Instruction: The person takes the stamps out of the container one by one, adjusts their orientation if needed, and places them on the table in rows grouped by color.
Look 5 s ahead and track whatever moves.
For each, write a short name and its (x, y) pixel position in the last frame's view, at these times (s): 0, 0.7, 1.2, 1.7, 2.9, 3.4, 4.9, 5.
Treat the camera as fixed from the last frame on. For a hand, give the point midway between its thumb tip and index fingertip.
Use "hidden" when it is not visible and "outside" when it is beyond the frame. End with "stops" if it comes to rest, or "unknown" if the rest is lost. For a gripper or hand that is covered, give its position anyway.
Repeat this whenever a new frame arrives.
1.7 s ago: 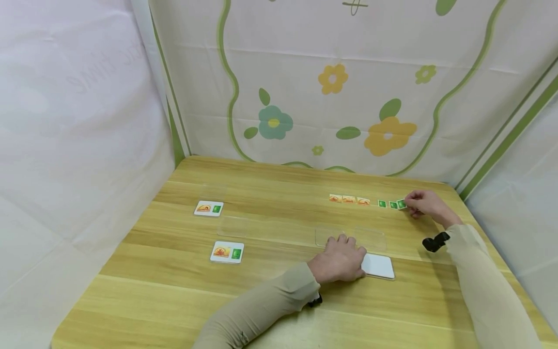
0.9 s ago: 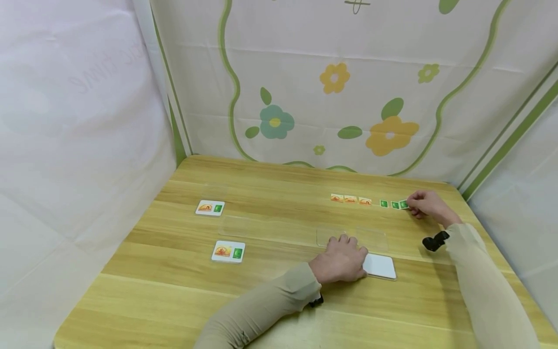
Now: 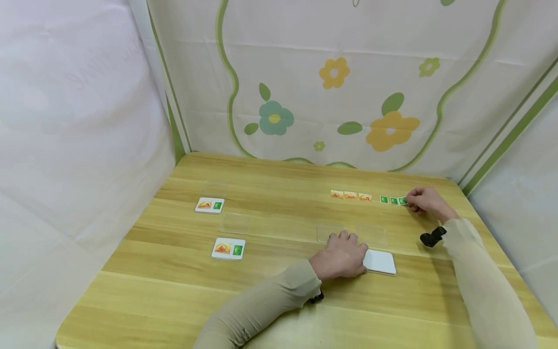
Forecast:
left hand: (366, 265) (367, 265) (367, 265) (367, 265) (366, 266) (367, 266) (357, 256) (354, 255)
right hand: (409, 200) (412, 200) (411, 203) (410, 204) (407, 200) (403, 200) (388, 206) (385, 207)

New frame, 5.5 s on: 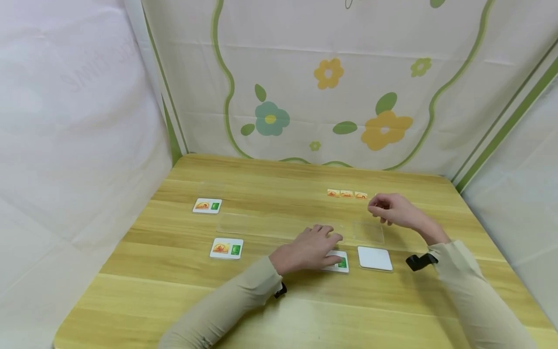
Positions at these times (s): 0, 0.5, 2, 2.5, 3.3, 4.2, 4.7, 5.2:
left hand: (344, 252) (337, 257) (315, 261) (314, 264) (318, 264) stops
right hand: (371, 212) (362, 218) (337, 253) (333, 260) (332, 261) (332, 261) (329, 265) (330, 265)

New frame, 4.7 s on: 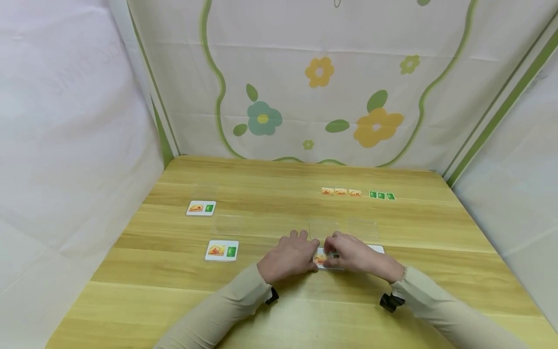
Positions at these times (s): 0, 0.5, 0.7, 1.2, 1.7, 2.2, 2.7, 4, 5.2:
orange stamp: (321, 259) (320, 259) (321, 260) (321, 260) (322, 260) (322, 260) (323, 259) (331, 242) (325, 225)
right hand: (326, 263) (326, 263) (326, 263) (326, 259) (326, 258) (326, 260) (327, 257) (336, 238) (331, 224)

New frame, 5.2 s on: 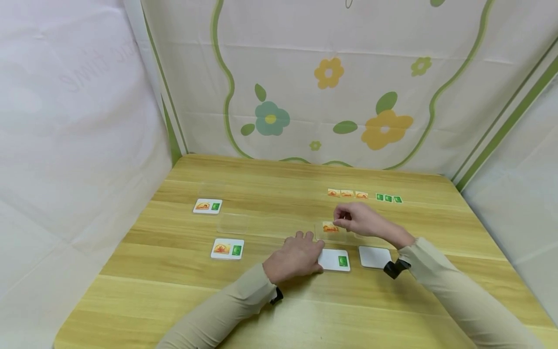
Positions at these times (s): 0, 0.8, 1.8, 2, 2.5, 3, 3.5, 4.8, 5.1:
orange stamp: (330, 227) (327, 220) (326, 212) (325, 211) (322, 209) (323, 210) (323, 205) (324, 193) (324, 191)
right hand: (337, 225) (332, 218) (330, 209) (331, 208) (327, 206) (328, 207) (328, 202) (328, 190) (327, 188)

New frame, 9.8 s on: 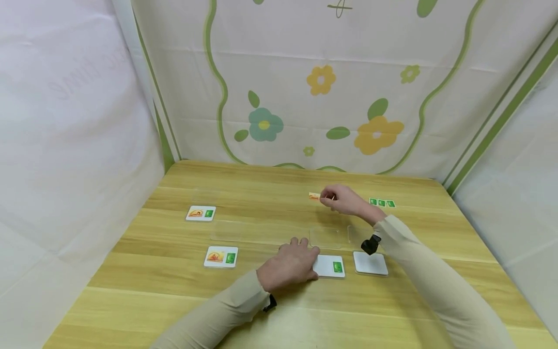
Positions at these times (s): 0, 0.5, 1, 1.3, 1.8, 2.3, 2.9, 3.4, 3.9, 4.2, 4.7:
right hand: (321, 201) (322, 208) (324, 215) (324, 220) (328, 227) (330, 234) (332, 242) (335, 251) (339, 257) (340, 260) (340, 268)

